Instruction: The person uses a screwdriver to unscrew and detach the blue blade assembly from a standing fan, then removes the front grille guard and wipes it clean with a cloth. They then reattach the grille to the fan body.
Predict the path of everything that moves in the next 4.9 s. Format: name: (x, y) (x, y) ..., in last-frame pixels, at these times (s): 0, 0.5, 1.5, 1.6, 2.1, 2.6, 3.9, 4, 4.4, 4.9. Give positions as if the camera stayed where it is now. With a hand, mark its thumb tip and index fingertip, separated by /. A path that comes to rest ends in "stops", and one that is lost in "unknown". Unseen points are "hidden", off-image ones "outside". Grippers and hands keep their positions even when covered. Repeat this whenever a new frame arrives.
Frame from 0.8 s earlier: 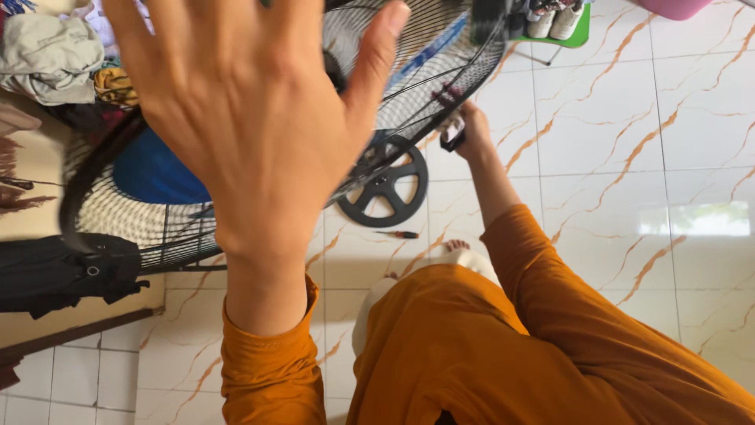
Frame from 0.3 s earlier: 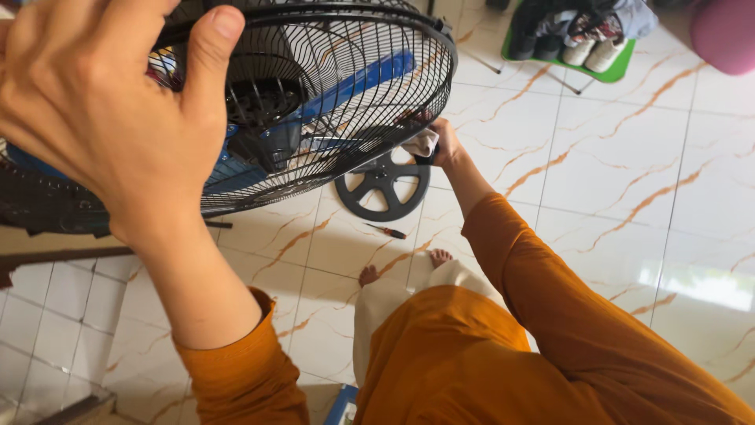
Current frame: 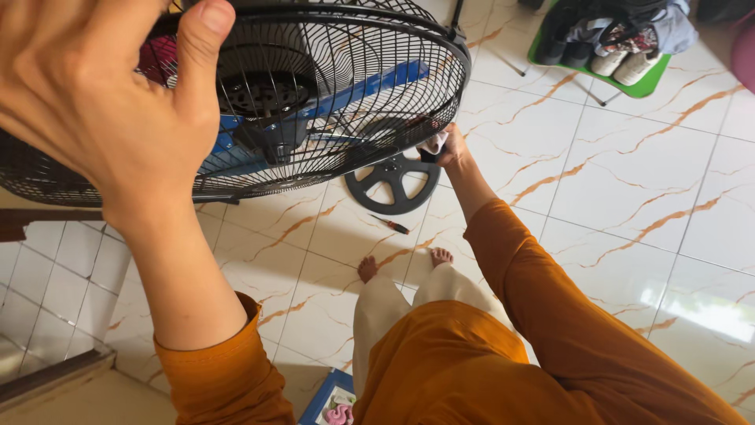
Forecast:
black standing fan with wire grille and blue blades: (265, 118) (273, 107) (281, 77) (276, 73) (263, 90) (257, 82) (297, 77) (307, 69) (357, 182) (357, 182)
black and white cloth: (434, 144) (438, 139) hidden hidden (464, 75) (459, 68) (497, 105) (480, 142) (408, 229) (379, 267)
left hand: (202, 56)/(174, 32) (234, 46)/outside (406, 13)/outside outside outside outside (456, 75)/(407, 53) (411, 149)/(382, 132) (351, 251)/(350, 252) (348, 312)/(353, 309)
right hand: (425, 109)/(412, 108) (434, 90)/(423, 89) (492, 24)/(493, 17) (488, 23)/(495, 11) (476, 24)/(475, 6) (468, 18)/(467, 20) (539, 75)/(553, 8) (527, 106)/(548, 51) (449, 215)/(452, 200) (406, 258)/(405, 242)

